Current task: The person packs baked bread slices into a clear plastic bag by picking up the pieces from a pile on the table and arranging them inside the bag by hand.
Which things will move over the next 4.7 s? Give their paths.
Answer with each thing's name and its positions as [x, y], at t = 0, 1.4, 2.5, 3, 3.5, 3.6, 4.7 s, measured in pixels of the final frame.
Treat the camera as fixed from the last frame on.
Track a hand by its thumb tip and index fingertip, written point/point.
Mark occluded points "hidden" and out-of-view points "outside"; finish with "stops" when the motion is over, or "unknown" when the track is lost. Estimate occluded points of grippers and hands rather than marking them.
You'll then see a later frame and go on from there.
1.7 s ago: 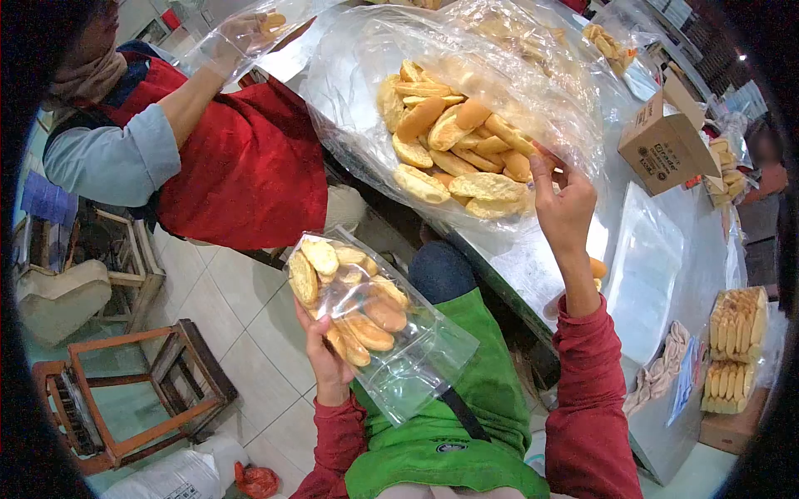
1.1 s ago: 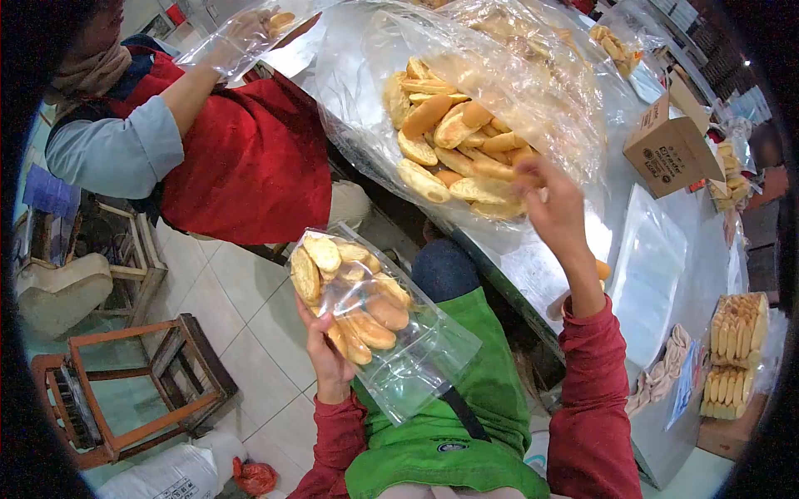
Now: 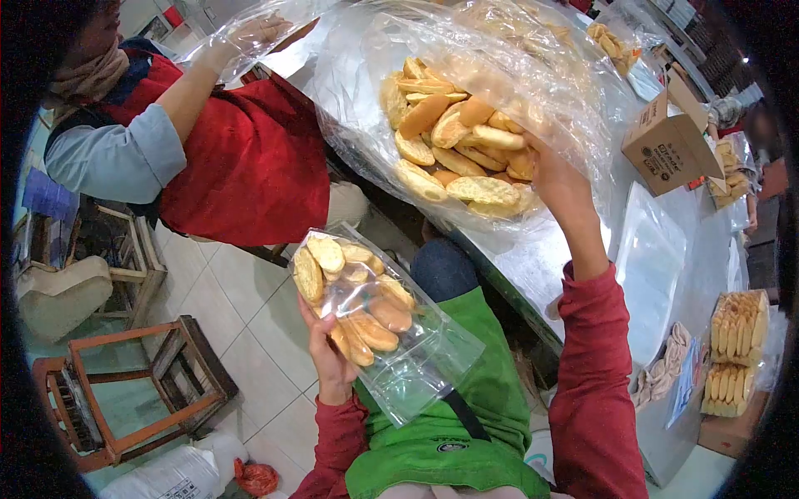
oblong pale bread slice: [498, 137] [484, 159] [483, 187] hidden hidden hidden hidden
oval toasted bread slice: hidden hidden [517, 149] [462, 169] [465, 178] [485, 176] hidden
left hand: [327, 316]/[314, 280] [327, 319]/[315, 282] [326, 320]/[313, 283] [325, 319]/[311, 283] [317, 317]/[305, 282] [315, 315]/[302, 280] [326, 319]/[295, 292]
right hand: [536, 155]/[530, 142] [495, 188]/[485, 163] [519, 156]/[526, 142] [488, 184]/[480, 172] [486, 196]/[480, 172] [503, 202]/[500, 168] [387, 348]/[389, 312]

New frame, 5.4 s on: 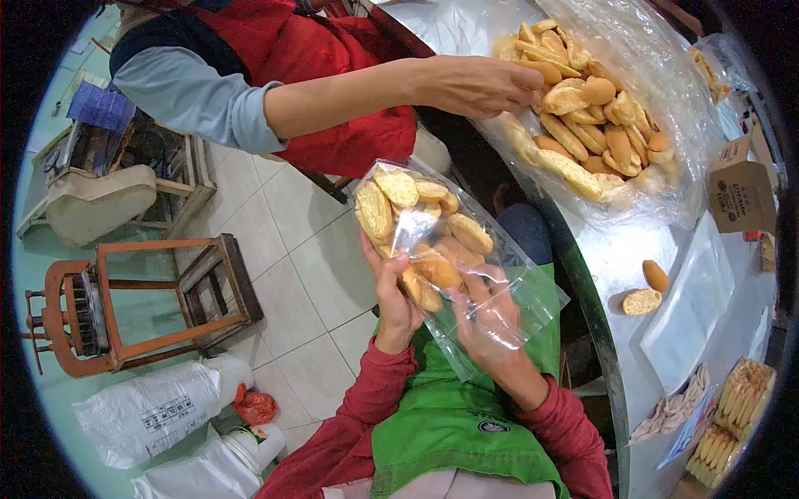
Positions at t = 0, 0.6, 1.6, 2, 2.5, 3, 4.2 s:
crumpled beige cloth: [673, 407] [673, 407] [673, 407] [673, 407] [673, 407] [686, 397] [681, 403]
right hand: [453, 295]/[463, 266] [467, 303]/[458, 268] [466, 302]/[457, 277] [454, 301]/[454, 278] [638, 346]/[652, 334] [690, 391]/[697, 389] [619, 161]/[607, 134]

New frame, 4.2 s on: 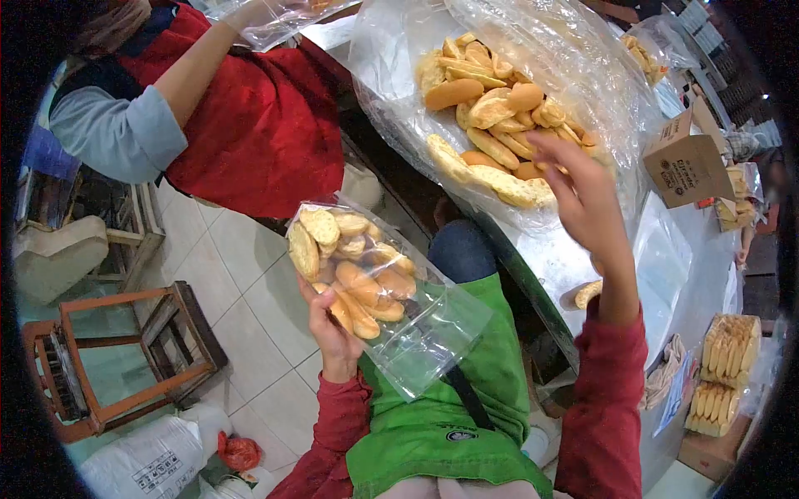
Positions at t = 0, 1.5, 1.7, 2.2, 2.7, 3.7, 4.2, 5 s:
long toasted bread slice: hidden [559, 152] [538, 232] [428, 332] [367, 297] [341, 286] [351, 283] [351, 281]
right hand: [549, 166]/[534, 142] [590, 127]/[579, 120] [575, 233]/[566, 205] [453, 368]/[444, 342] [397, 326]/[385, 299] [581, 154]/[577, 133] [500, 84]/[500, 83] [534, 111]/[535, 98]

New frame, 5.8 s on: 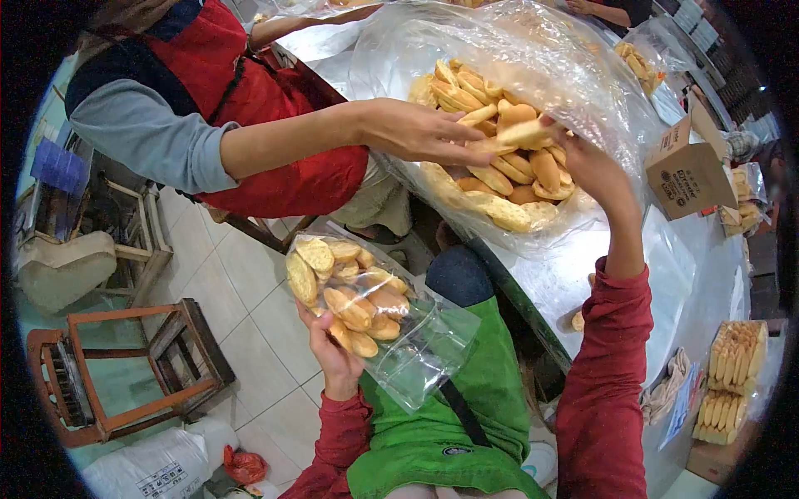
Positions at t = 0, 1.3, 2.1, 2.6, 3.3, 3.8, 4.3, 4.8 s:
long golden-crust bread slice: hidden [465, 143] [520, 150] [521, 301] [388, 313] [381, 306] [380, 302] [367, 302]
left hand: [328, 315]/[306, 284] [324, 315]/[310, 284] [328, 315]/[308, 282] [311, 307]/[297, 275] [325, 318]/[300, 286] [331, 319]/[309, 286] [326, 318]/[303, 284] [314, 319]/[299, 285]
right hand: [555, 133]/[543, 127] [512, 157]/[500, 151] [535, 154]/[542, 140] [553, 320]/[569, 289] [417, 336]/[412, 316] [399, 332]/[410, 311] [411, 364]/[415, 336] [539, 197]/[534, 191]

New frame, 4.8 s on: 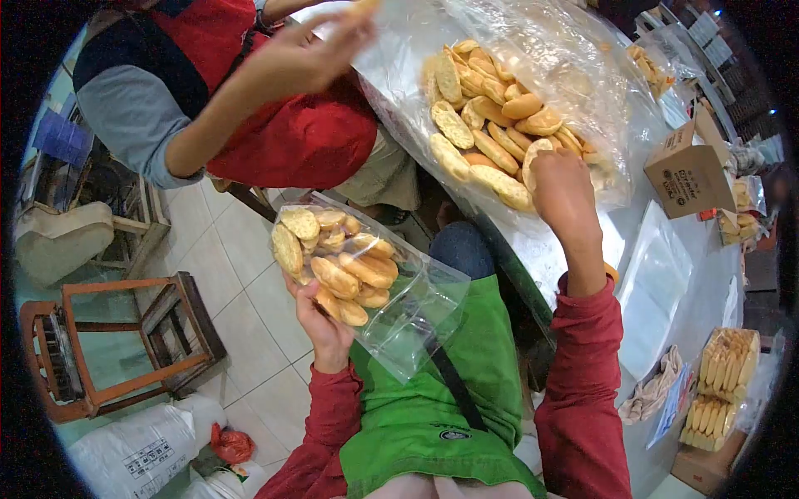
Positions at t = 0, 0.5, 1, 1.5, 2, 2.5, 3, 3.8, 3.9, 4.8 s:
large clear plastic sack of bread: [499, 110] [499, 110] [524, 113] stops
oval pale bread slice: hidden hidden hidden hidden [587, 126] [514, 143] stops
right hand: [543, 176]/[539, 171] [485, 119]/[499, 116] [626, 62]/[613, 68] [591, 157]/[589, 136] [604, 108]/[606, 114] [596, 107]/[592, 116] [587, 110]/[592, 104] [597, 117]/[597, 114] [588, 136]/[589, 131] [585, 126]/[575, 112]

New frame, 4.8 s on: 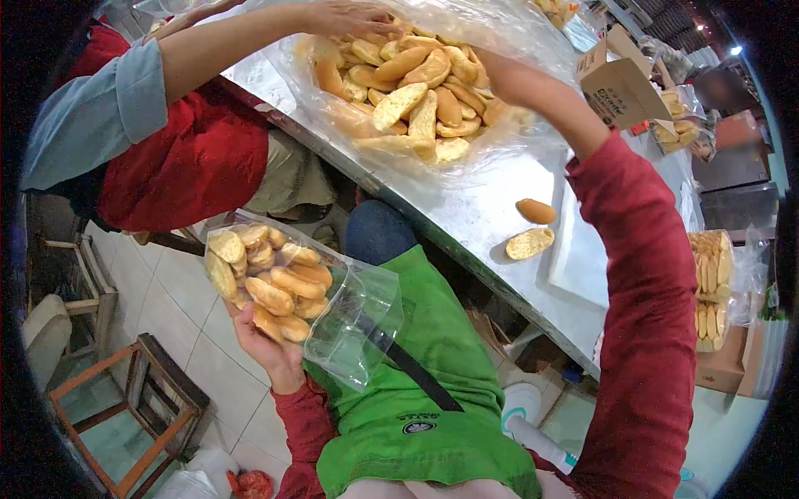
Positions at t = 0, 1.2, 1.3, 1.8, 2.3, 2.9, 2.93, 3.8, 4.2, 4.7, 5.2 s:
crumpled beige cloth: [623, 317] [623, 317] [623, 317] [623, 317] [623, 317] [623, 317] [623, 317] [623, 317] [634, 298] [633, 308] [642, 340]
small golden-crust bread slice: [536, 211] [510, 257] [488, 299] [371, 308] [333, 281] [321, 273] [322, 273] [308, 270] hidden hidden hidden
long toasted bread slice: hidden [281, 296] [280, 296] [289, 297] [297, 295] [298, 299] [298, 299] [281, 295] stops
right hand: [474, 66]/[461, 55] [543, 238]/[520, 231] [512, 281]/[498, 271] [392, 328]/[380, 302] [348, 301]/[352, 273] [347, 302]/[343, 285] [347, 301]/[344, 285] [490, 311]/[492, 289] [623, 292]/[639, 285] [642, 298]/[643, 298] [451, 138]/[453, 100]

